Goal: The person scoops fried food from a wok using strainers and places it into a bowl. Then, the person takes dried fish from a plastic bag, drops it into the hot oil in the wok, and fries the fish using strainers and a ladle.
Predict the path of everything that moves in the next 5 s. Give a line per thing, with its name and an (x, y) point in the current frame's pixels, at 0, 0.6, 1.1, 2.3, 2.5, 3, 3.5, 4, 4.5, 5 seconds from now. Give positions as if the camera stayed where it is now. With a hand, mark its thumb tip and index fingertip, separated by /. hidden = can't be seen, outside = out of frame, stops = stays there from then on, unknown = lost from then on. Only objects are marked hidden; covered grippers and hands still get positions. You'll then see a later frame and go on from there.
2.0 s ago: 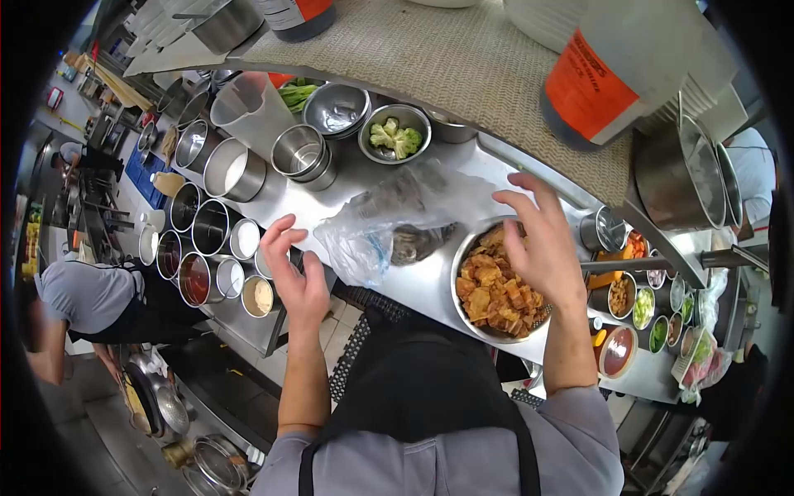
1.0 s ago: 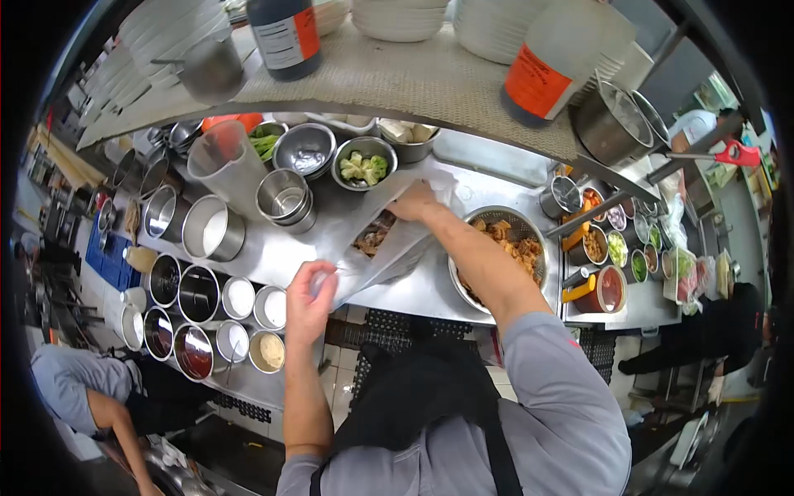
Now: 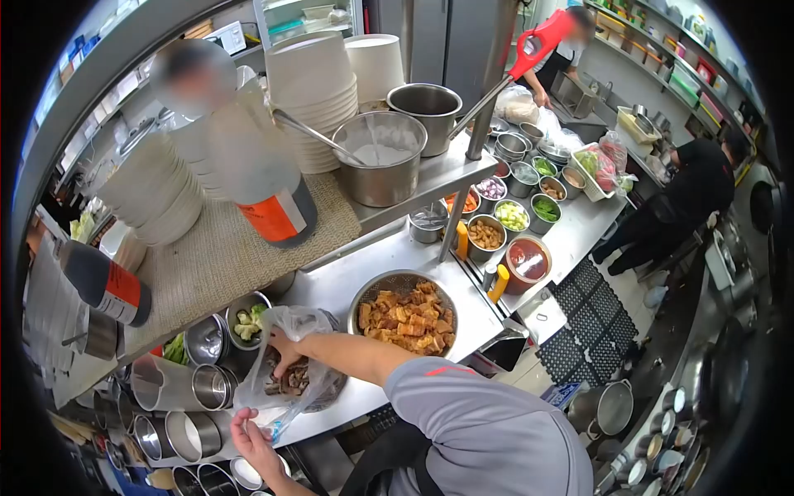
clear plastic bag: (285, 370) (303, 366) (313, 365) (325, 361) (319, 361) (311, 354) (320, 352) (322, 343) (313, 352) (308, 365)
large handful of dried fish: hidden hidden (311, 376) (303, 368) (300, 364) (292, 356) (293, 358) (300, 353) (292, 362) (281, 364)
left hand: (249, 422)/(248, 413) (262, 435)/(258, 423) (270, 432)/(263, 419) (292, 409)/(296, 397) (279, 411)/(281, 397) (290, 396)/(286, 390) (310, 427)/(301, 426) (284, 440)/(269, 426) (311, 444)/(280, 430) (321, 432)/(289, 427)
right hand: (281, 377)/(261, 337) (285, 377)/(283, 351) (288, 381)/(276, 355) (311, 400)/(281, 358) (302, 395)/(281, 354) (285, 380)/(277, 354) (271, 357)/(274, 349) (280, 346)/(281, 337) (281, 346)/(281, 355) (260, 349)/(252, 367)

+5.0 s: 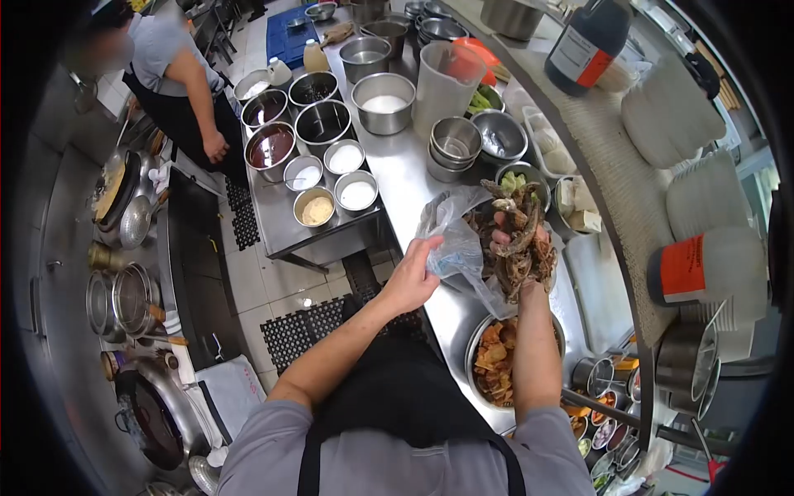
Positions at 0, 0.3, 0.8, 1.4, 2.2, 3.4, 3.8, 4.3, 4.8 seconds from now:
clear plastic bag: (469, 246) (475, 243) (475, 243) (475, 243) (475, 243) (475, 243) (475, 243) (447, 234) (461, 248)
large handful of dried fish: (516, 242) (515, 232) (455, 200) (144, 312) (137, 423) hidden hidden hidden hidden
left hand: (430, 273)/(439, 237) (456, 210)/(445, 176) (396, 180)/(401, 136) (124, 349)/(122, 323) (131, 437)/(135, 433) (185, 328)/(181, 307) (455, 236)/(431, 211) (418, 211)/(426, 200) (435, 221)/(437, 220)
right hand: (534, 221)/(511, 206) (533, 214)/(505, 198) (443, 198)/(442, 175) (145, 285)/(142, 296) (131, 424)/(130, 415) (188, 246)/(191, 220) (490, 249)/(483, 234) (440, 233)/(445, 211) (456, 253)/(459, 217)

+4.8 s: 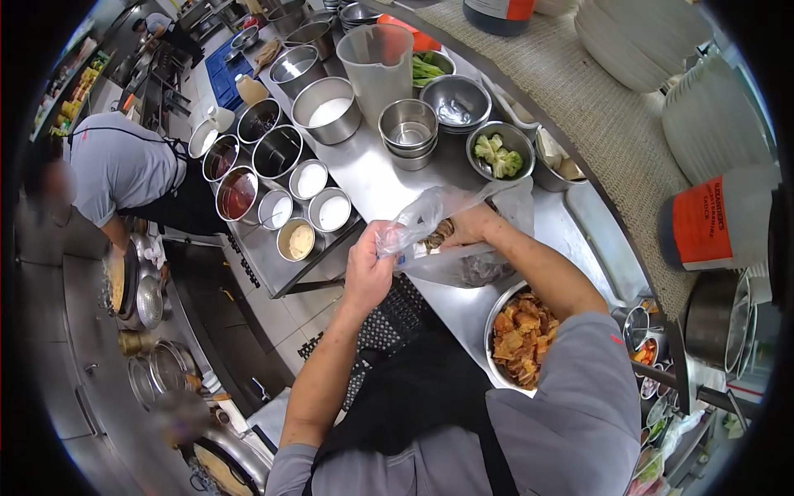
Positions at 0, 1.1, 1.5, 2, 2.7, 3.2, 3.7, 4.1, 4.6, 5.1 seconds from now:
clear plastic bag: (457, 229) (462, 229) (478, 232) (445, 239) hidden hidden hidden (334, 366) (461, 245) (442, 264)
small handful of dried fish: (439, 233) (449, 231) (465, 227) (495, 204) (179, 421) (203, 479) hidden hidden hidden hidden
left hand: (395, 237)/(399, 233) (400, 233)/(403, 216) (399, 241)/(419, 228) (401, 235)/(392, 203) (260, 430)/(251, 420) (300, 486)/(297, 483) (283, 479)/(276, 475) (290, 412)/(286, 401) (417, 241)/(408, 224) (386, 281)/(387, 266)
right hand: (445, 245)/(437, 205) (455, 232)/(445, 211) (484, 233)/(471, 203) (500, 205)/(490, 177) (179, 430)/(170, 410) (208, 487)/(201, 478) (166, 480)/(162, 475) (185, 393)/(178, 379) (487, 245)/(485, 230) (483, 287)/(462, 241)

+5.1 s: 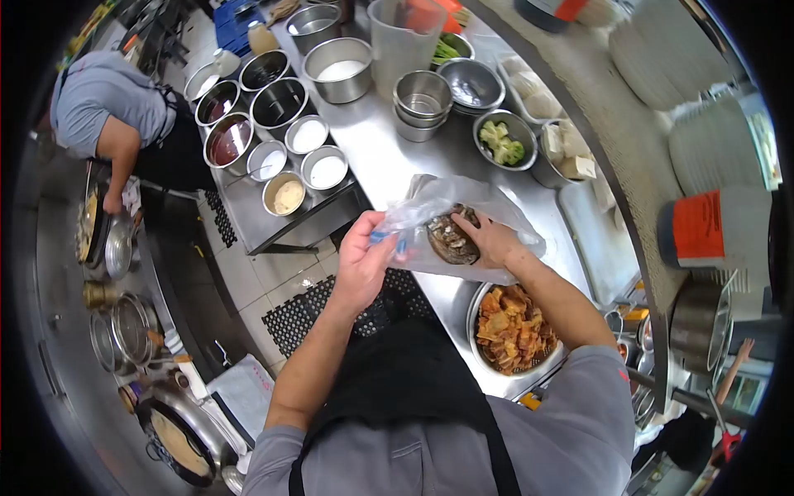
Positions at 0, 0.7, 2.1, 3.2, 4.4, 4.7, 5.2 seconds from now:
clear plastic bag: (453, 227) (442, 246) (453, 236) (415, 291) hidden hidden hidden
left hand: (392, 237)/(395, 222) (382, 224)/(382, 219) (382, 247)/(404, 219) (276, 328)/(270, 312) (215, 460)/(222, 464) (186, 431)/(190, 434) (161, 386)/(164, 384)
right hand: (474, 265)/(458, 216) (477, 217)/(457, 199) (465, 240)/(460, 197) (420, 213)/(427, 189) (147, 427)/(144, 426) (125, 395)/(124, 395) (102, 331)/(98, 329)

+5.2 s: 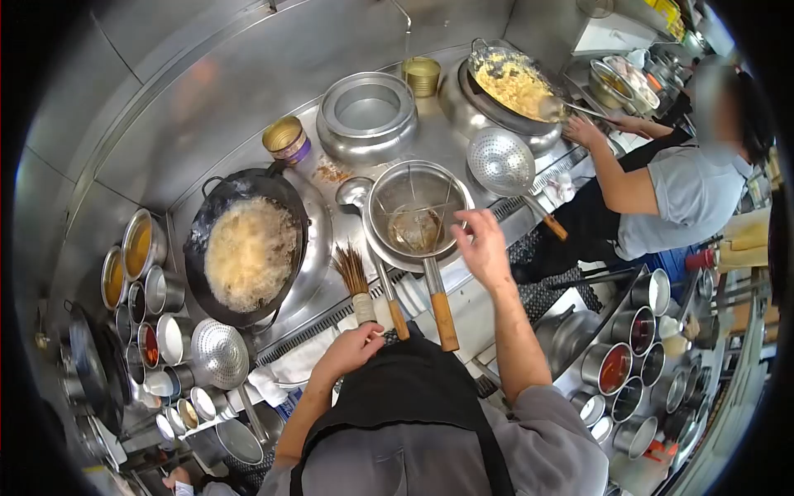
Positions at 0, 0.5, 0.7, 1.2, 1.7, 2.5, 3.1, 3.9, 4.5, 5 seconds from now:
left hand: (380, 341)/(378, 333) (325, 374)/(323, 365) (317, 384)/(315, 375) (299, 397)/(295, 389) (295, 393)/(294, 394) (306, 383)/(301, 386) (316, 387)/(310, 387) (314, 403)/(307, 400) (303, 411)/(299, 411) (309, 403)/(305, 407)
right hand: (458, 229)/(460, 217) (427, 250)/(428, 240) (351, 268)/(352, 256) (329, 282)/(328, 276) (295, 320)/(296, 306) (343, 300)/(333, 284) (342, 299)/(336, 284) (341, 294)/(332, 290) (320, 293)/(317, 284) (321, 288)/(320, 297)

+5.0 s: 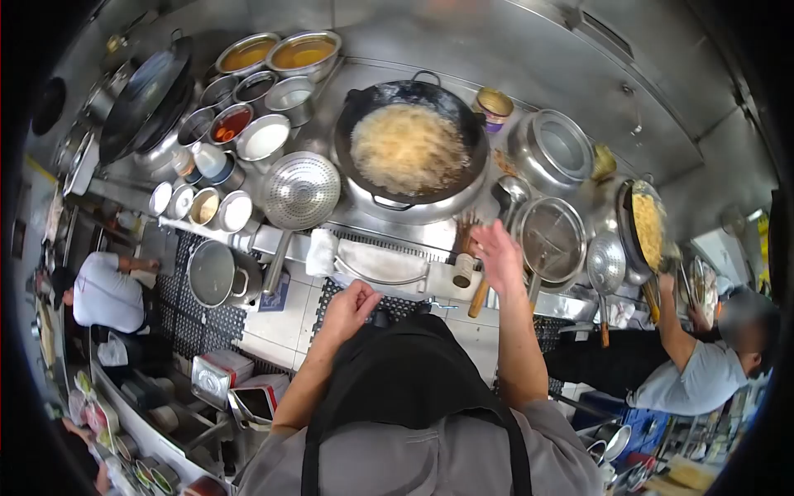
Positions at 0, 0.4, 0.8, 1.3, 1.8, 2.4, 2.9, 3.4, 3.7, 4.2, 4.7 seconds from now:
left hand: (378, 298)/(368, 298) (365, 304)/(357, 301) (350, 308)/(349, 306) (337, 327)/(332, 322) (350, 361)/(345, 351) (293, 369)/(291, 358) (293, 357)/(294, 347) (311, 342)/(313, 333) (347, 319)/(348, 308) (361, 298)/(359, 286) (323, 268)/(323, 258)
right hand: (502, 224)/(485, 229) (485, 253)/(484, 241) (479, 239)/(477, 234) (483, 237)/(482, 227) (486, 234)/(489, 242) (412, 282)/(417, 278) outside (532, 370)/(537, 358) (564, 330)/(566, 324) (483, 262)/(497, 253) (491, 237)/(506, 231)

